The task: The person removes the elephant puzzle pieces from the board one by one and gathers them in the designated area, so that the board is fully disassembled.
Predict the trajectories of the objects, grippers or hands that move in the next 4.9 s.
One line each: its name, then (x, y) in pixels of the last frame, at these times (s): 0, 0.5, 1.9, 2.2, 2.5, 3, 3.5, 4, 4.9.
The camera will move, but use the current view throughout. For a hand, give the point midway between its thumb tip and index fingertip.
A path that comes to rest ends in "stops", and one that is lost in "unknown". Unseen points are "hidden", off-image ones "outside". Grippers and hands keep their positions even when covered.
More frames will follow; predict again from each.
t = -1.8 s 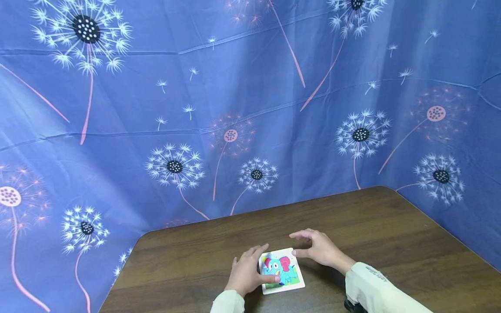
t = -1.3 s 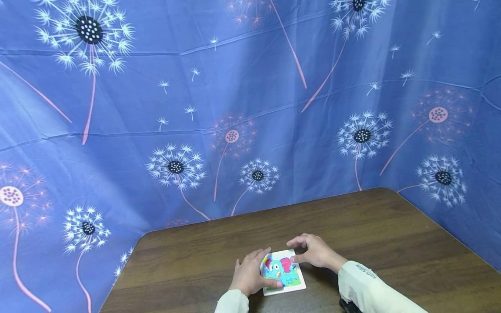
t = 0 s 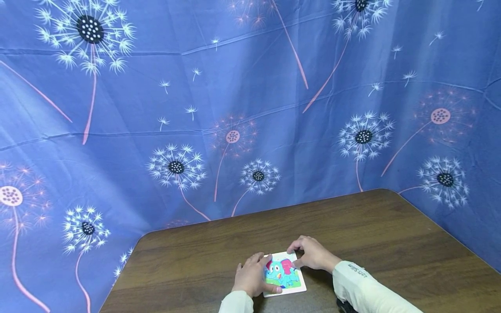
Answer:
white and pink corner puzzle piece: (289, 260) (289, 260) (303, 252) stops
right hand: (295, 265) (296, 263) (310, 256) (313, 256) (314, 256) (313, 254) (306, 259) (299, 268) (297, 274)

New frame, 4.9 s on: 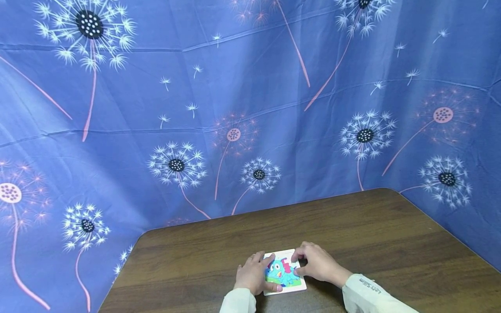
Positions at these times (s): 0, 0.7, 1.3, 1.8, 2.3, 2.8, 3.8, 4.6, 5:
pink, blue and white edge puzzle piece: (292, 267) (292, 265) (295, 259) (305, 252) (315, 247) (322, 247) stops
right hand: (298, 273) (301, 272) (303, 265) (313, 258) (324, 251) (332, 251) (332, 252) (315, 260) (306, 271)

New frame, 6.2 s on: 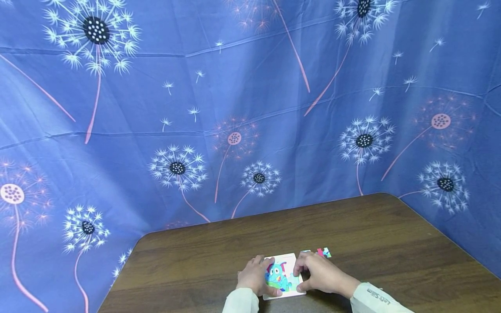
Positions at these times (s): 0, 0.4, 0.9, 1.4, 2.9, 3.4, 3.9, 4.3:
blue and green corner puzzle piece: (294, 283) (295, 282) (294, 281) (296, 277) (337, 249) (341, 250) stops
right hand: (302, 289) (304, 289) (303, 289) (304, 283) (347, 255) (350, 255) (345, 254) (334, 252)

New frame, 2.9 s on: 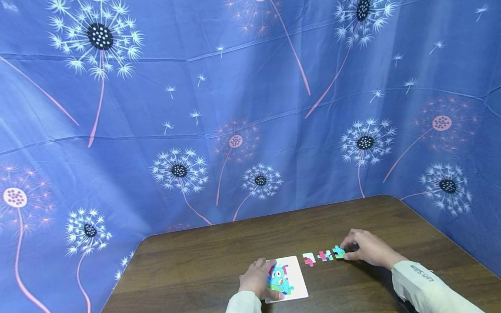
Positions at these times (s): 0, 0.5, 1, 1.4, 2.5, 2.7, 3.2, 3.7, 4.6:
right hand: (349, 258) (352, 257) (347, 257) (336, 255) (303, 263) (299, 266) (293, 271) stops

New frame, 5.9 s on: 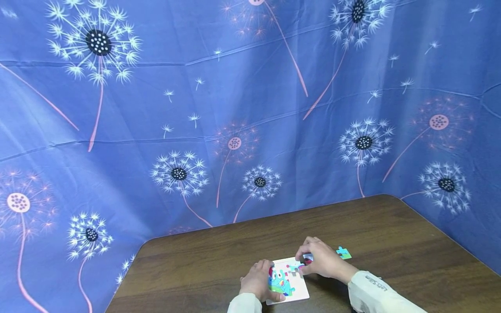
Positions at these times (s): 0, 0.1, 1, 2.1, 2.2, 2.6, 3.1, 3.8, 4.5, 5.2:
white and light blue puzzle piece with pink tab: (294, 268) (296, 268) (312, 270) (315, 275) stops
right hand: (302, 272) (304, 272) (320, 277) (325, 282) (325, 282) (317, 279) (306, 278) (293, 281) stops

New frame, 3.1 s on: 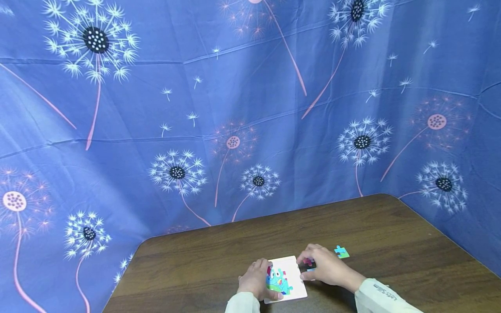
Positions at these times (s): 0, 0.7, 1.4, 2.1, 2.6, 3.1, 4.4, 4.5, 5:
blue elephant face center puzzle piece: (279, 278) (279, 278) (280, 278) (280, 277) (282, 274) (290, 272) (319, 265) (321, 265) (331, 270)
right hand: (304, 276) (291, 279) (289, 283) (289, 282) (289, 278) (297, 276) (327, 270) (329, 270) (340, 275)

